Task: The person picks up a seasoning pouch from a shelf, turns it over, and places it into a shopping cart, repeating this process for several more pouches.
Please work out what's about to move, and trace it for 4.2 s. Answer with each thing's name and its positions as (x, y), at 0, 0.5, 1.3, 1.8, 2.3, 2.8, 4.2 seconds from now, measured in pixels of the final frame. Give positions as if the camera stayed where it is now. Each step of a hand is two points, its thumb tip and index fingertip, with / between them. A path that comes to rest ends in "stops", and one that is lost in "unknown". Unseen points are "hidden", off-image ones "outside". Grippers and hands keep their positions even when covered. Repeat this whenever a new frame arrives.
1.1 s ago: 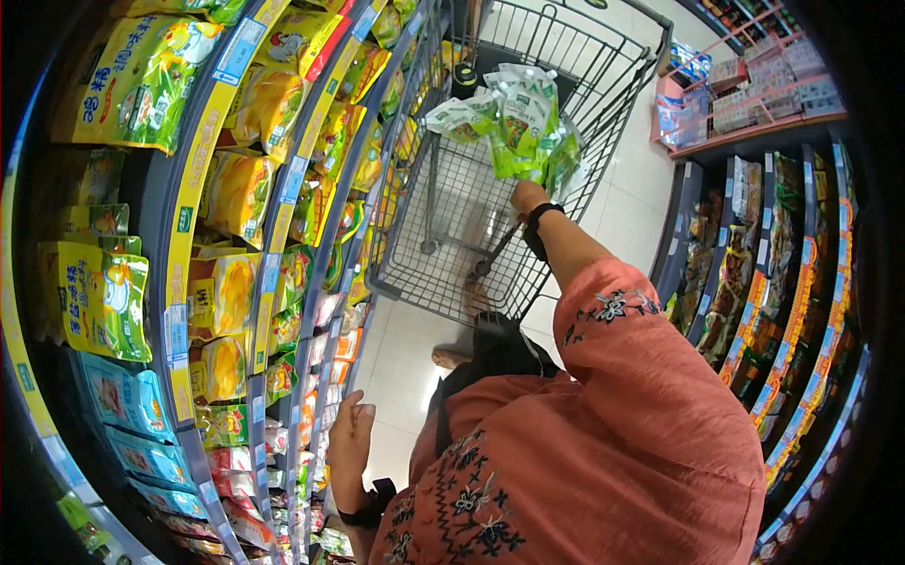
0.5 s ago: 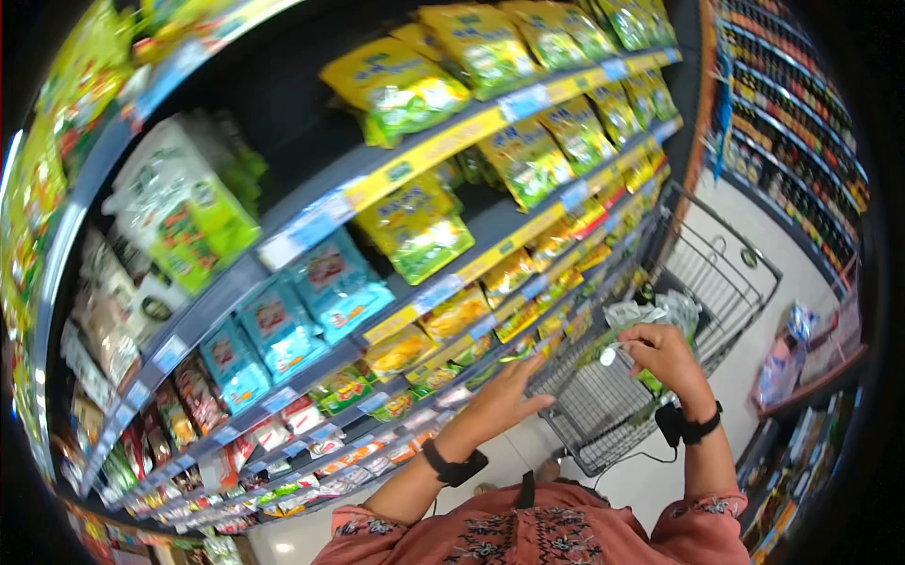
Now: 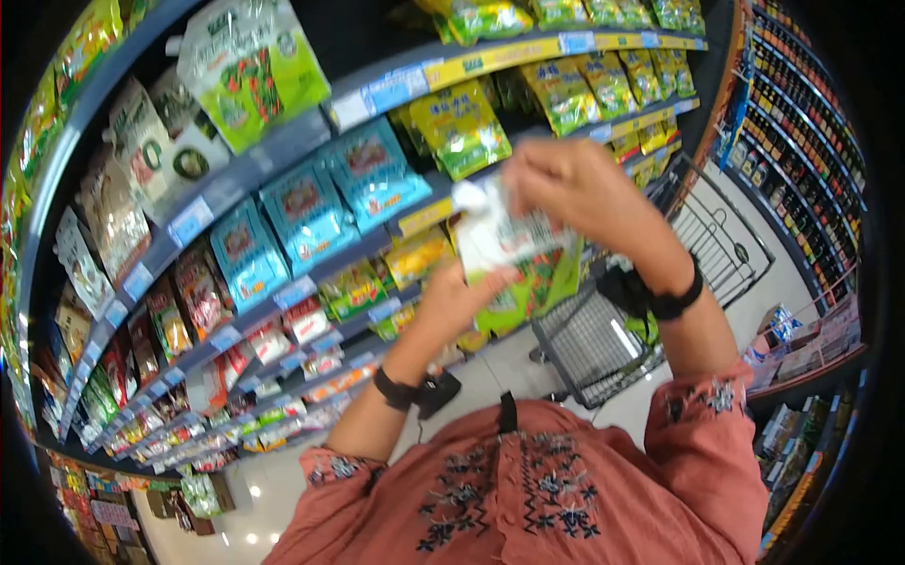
green and white spouted seasoning pouch: (519, 251) (370, 231) (249, 43) (240, 55) (241, 55) (241, 56) (248, 64)
left hand: (510, 275)/(507, 250) (337, 240)/(349, 221) (222, 74)/(217, 56) (216, 90)/(202, 90) (216, 92)/(199, 98) (245, 100)/(199, 95) (235, 94)/(186, 81)
right hand: (519, 184)/(518, 197) (425, 209)/(426, 213) (288, 60)/(289, 47) (271, 75)/(275, 63) stops

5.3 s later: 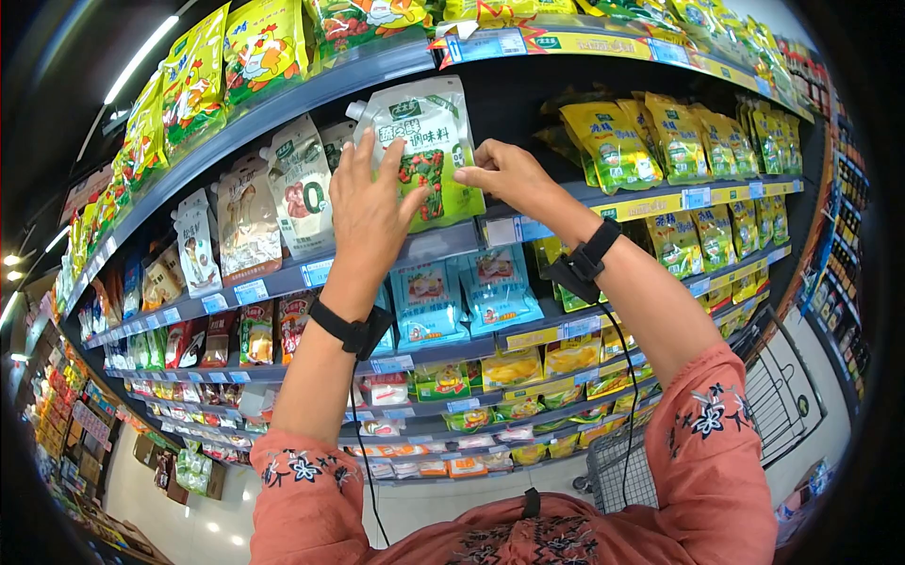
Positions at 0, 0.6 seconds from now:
left hand: (422, 191)/(400, 142) (423, 227)/(402, 181)

